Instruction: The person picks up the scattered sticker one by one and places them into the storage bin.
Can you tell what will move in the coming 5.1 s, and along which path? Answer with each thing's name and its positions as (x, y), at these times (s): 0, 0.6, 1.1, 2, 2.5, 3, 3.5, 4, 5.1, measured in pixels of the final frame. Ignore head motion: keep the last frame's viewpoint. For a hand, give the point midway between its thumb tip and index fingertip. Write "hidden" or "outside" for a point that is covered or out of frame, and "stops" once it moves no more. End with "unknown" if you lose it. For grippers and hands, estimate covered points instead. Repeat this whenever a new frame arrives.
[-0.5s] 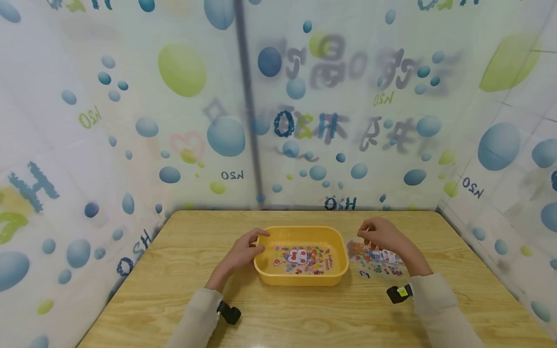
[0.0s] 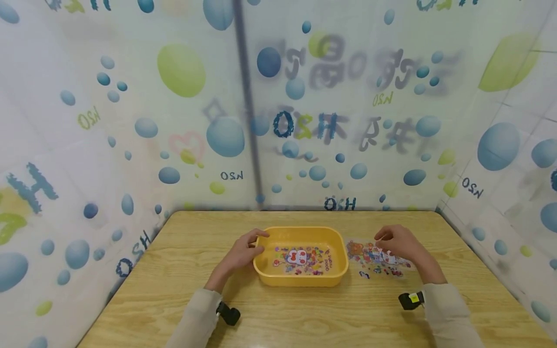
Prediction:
clear sticker sheet with brown bear and white rabbit: (375, 254) (375, 254) (375, 254) (375, 254) (375, 253) (376, 253) (382, 250) (386, 237) (348, 231)
right hand: (371, 242) (392, 248) (391, 253) (391, 255) (391, 254) (396, 250) (398, 243) (401, 230) (363, 223)

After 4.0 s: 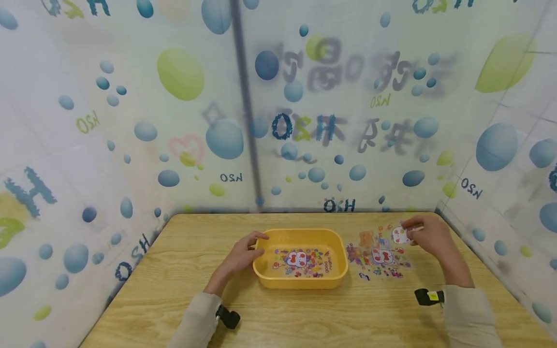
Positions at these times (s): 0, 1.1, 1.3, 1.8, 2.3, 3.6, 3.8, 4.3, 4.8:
clear sticker sheet with brown bear and white rabbit: (386, 238) (347, 232) (334, 234) (304, 243) (296, 253) (300, 258) stops
right hand: (400, 231) (362, 224) (347, 224) (312, 231) (302, 235) (316, 247) (316, 246) (316, 250) (317, 256)

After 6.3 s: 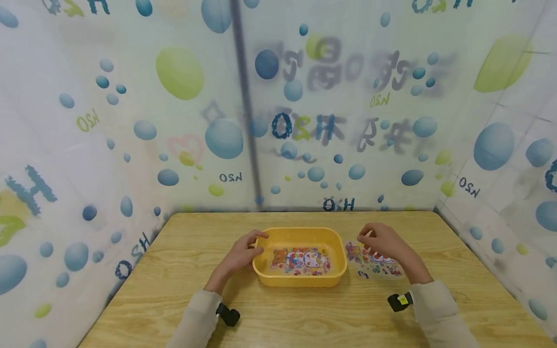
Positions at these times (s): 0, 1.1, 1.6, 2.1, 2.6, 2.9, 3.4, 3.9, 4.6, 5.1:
clear sticker sheet with white cat and red bow: (374, 254) (374, 254) (374, 254) (375, 254) (374, 253) (375, 253) (375, 254) (375, 253) (378, 247) (378, 240)
right hand: (353, 240) (388, 249) (387, 256) (387, 254) (387, 257) (387, 257) (392, 254) (390, 245) (395, 236) (395, 229)

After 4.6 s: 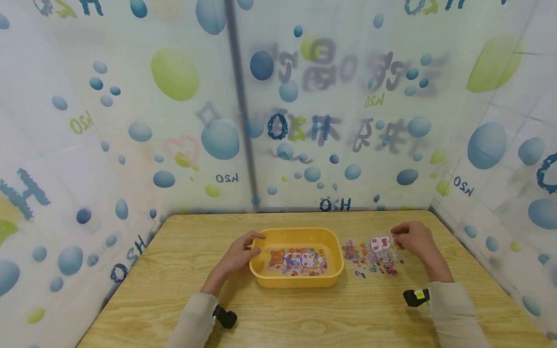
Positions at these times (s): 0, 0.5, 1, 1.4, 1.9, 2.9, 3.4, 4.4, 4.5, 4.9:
clear sticker sheet with white cat and red bow: (373, 246) (373, 239) (376, 230) (376, 226) (365, 225) (318, 238) (296, 242) (293, 254) stops
right hand: (391, 235) (391, 229) (395, 223) (395, 218) (383, 217) (331, 225) (308, 227) (307, 238) (308, 240) (312, 241)

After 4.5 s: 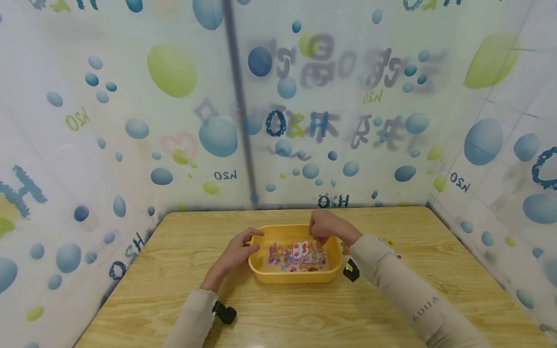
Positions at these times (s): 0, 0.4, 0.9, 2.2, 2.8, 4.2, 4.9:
right hand: (306, 236) (311, 237) (308, 241) (311, 249) (312, 231) (379, 243) (380, 253)

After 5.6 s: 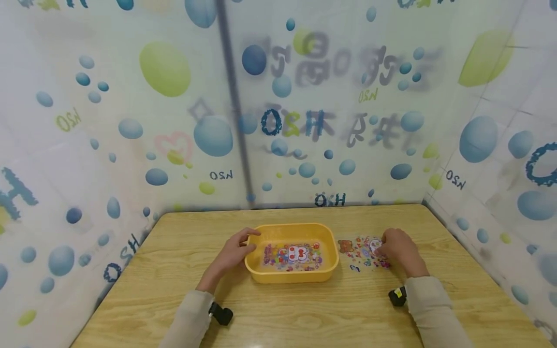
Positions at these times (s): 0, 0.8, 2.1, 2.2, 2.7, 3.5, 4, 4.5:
clear sticker sheet with brown bear and white rabbit: (365, 247) (365, 246) (370, 236) (370, 235) (369, 227) (361, 220) (341, 222) (318, 228)
right hand: (377, 249) (377, 252) (388, 232) (388, 232) (389, 225) (379, 216) (358, 216) (332, 219)

